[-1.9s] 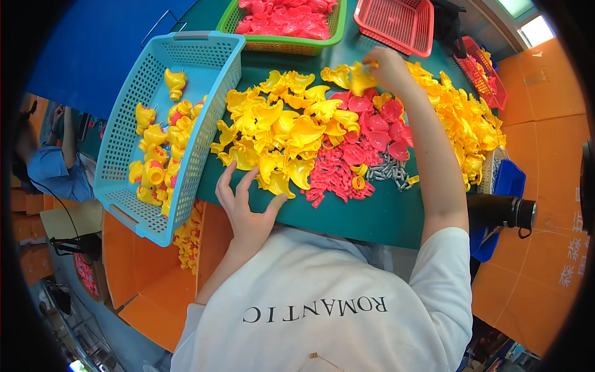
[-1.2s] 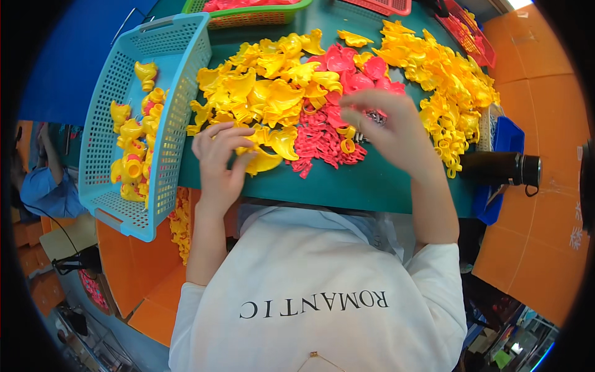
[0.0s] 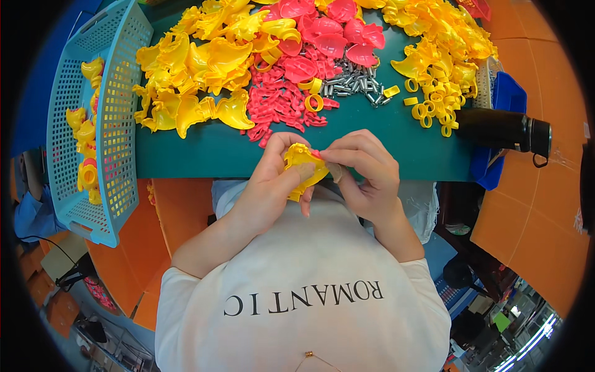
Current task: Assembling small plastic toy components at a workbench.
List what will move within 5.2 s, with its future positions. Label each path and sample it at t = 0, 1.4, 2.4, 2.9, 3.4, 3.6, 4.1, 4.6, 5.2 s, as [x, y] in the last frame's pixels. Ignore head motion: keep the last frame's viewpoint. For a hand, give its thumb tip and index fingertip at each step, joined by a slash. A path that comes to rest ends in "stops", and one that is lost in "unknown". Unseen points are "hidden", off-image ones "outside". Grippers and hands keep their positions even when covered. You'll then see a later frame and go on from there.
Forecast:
yellow toy body half: [305, 169] [316, 169] [308, 182] [273, 194] [274, 149] [284, 132] [290, 129] [314, 129] [348, 145]
pink toy spine strip: [316, 154] [329, 166] [323, 180] [284, 188] [286, 130] [292, 109] [307, 106] [328, 111] [352, 128]
small metal pin: hidden [339, 156] [314, 164] [290, 143] [265, 120] [274, 103] [295, 100] [313, 110] [332, 120]
pink toy belly piece: [362, 55] [362, 55] [362, 55] [362, 55] [339, 46] [333, 38] [307, 129] [310, 138] [330, 148]
left hand: [312, 162]/[307, 148] [321, 163]/[326, 153] [310, 170]/[320, 166] [268, 183]/[280, 177] [251, 142]/[276, 122] [249, 117]/[278, 102] [265, 112]/[292, 97] [288, 121]/[311, 109] [319, 130]/[340, 126]
right hand: [330, 164]/[326, 155] [352, 155]/[347, 145] [321, 162]/[320, 156] [278, 175]/[277, 170] [334, 52]/[338, 42] [331, 48]/[336, 38] [315, 137]/[316, 125] [318, 149]/[318, 137] [409, 70]/[415, 61]

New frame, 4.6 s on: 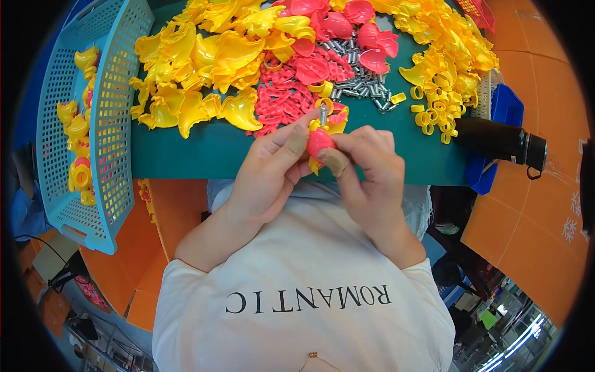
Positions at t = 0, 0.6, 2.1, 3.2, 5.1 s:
yellow toy body half: [325, 135] [354, 152] [365, 161] [355, 180] [350, 161]
pink toy spine strip: [338, 116] [361, 135] [370, 139] hidden [362, 154]
small metal pin: [324, 114] [342, 126] [347, 131] [372, 157] [343, 154]
pink toy belly piece: [321, 144] [341, 154] [352, 169] [368, 194] [336, 153]
yellow toy body half: [415, 73] [411, 63] [409, 175] [385, 185] [357, 146]
left hand: [300, 125]/[319, 112] [331, 136]/[347, 131] [341, 167]/[345, 135] [354, 203]/[361, 147] [339, 176]/[347, 131]
right hand: [328, 155]/[329, 143] [413, 76]/[420, 68] [376, 213]/[408, 143] [376, 227]/[385, 160] [416, 109]/[423, 99]

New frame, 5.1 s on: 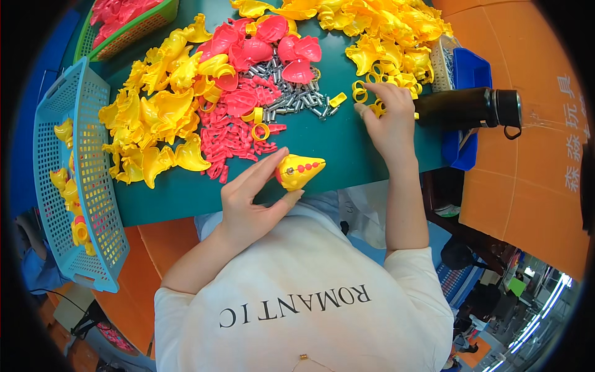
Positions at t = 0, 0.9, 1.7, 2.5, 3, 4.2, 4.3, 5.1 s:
yellow toy body half: [297, 177] [312, 157] [316, 172] [307, 173] [71, 204] hidden hidden hidden
pink toy spine strip: [308, 166] [320, 145] [330, 167] [319, 167] hidden hidden hidden hidden
small metal pin: [289, 171] [300, 141] [317, 166] hidden hidden hidden hidden hidden
pink toy belly piece: [279, 173] hidden hidden hidden [71, 207] hidden hidden hidden
yellow toy body half: [297, 161] [315, 140] [321, 161] [308, 161] [67, 195] hidden hidden hidden
pink toy spine strip: hidden hidden hidden hidden hidden [288, 125] [293, 132] [268, 168]
left hand: [293, 192]/[285, 149] [313, 171]/[319, 134] [299, 178]/[325, 147] [308, 188]/[322, 152] [78, 204]/[61, 201] [250, 178]/[253, 163] [253, 175]/[256, 160] [265, 173]/[265, 162]
right hand: [362, 104]/[367, 92] [329, 172]/[328, 133] [323, 175]/[326, 158] [322, 176]/[321, 155] [204, 136]/[196, 123] [292, 136]/[293, 127] [296, 145]/[298, 130] [282, 174]/[272, 166]

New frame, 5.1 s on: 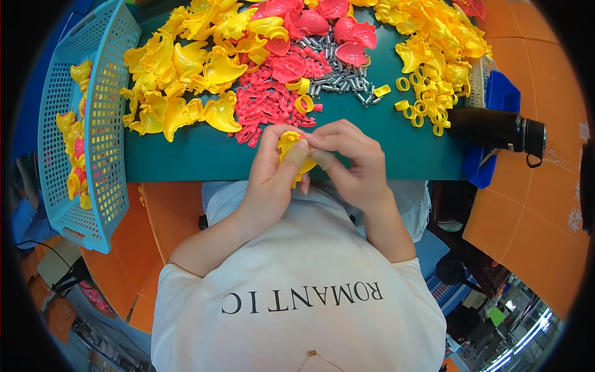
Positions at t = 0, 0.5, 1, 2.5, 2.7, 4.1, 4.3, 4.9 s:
yellow toy body half: [295, 153] [305, 162] [307, 162] [318, 168] [318, 169] [306, 123] [316, 129] [316, 144]
pink toy spine strip: [306, 141] [312, 150] [317, 155] [328, 162] [328, 163] [316, 103] [325, 109] [332, 117]
small metal pin: hidden hidden hidden [320, 145] [322, 146] [301, 103] [313, 111] [318, 114]
pink toy belly piece: [352, 54] [352, 54] [352, 54] [352, 54] [352, 54] [319, 137] [319, 139] [330, 148]
left hand: [303, 146]/[303, 135] [298, 147]/[301, 135] [311, 154]/[316, 141] [315, 155]/[325, 152] [313, 158]/[323, 152] [277, 116]/[300, 96] [290, 122]/[310, 100] [293, 124]/[316, 108]
right hand: [319, 151]/[312, 140] [330, 98]/[333, 85] [351, 101]/[353, 91] [329, 151]/[324, 142] [328, 147]/[325, 134] [332, 146]/[330, 131] [329, 148]/[330, 132] [341, 154]/[341, 137]

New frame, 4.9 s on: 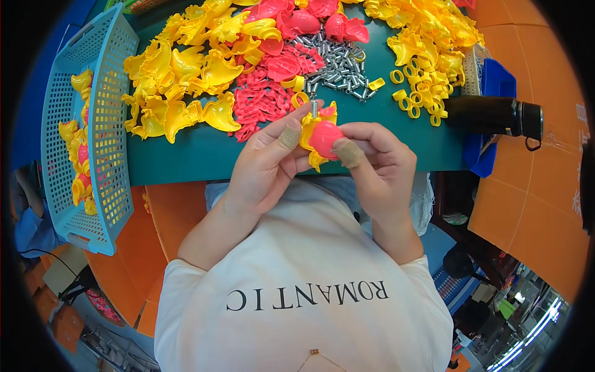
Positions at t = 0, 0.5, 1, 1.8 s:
yellow toy body half: [313, 138] [324, 136] [330, 141] [336, 151]
pink toy spine strip: [327, 111] [335, 117] [331, 123] [342, 132]
small metal pin: [314, 109] [323, 115] [312, 117] [323, 121]
pink toy belly piece: [326, 139] [320, 142] [315, 147] [317, 149]
left hand: [290, 119]/[312, 103] [299, 121]/[320, 111] [309, 131]/[324, 116] [311, 134]/[333, 133]
right hand: [338, 145]/[337, 129] [326, 150]/[328, 137] [415, 80]/[421, 69] [424, 47]/[421, 42]

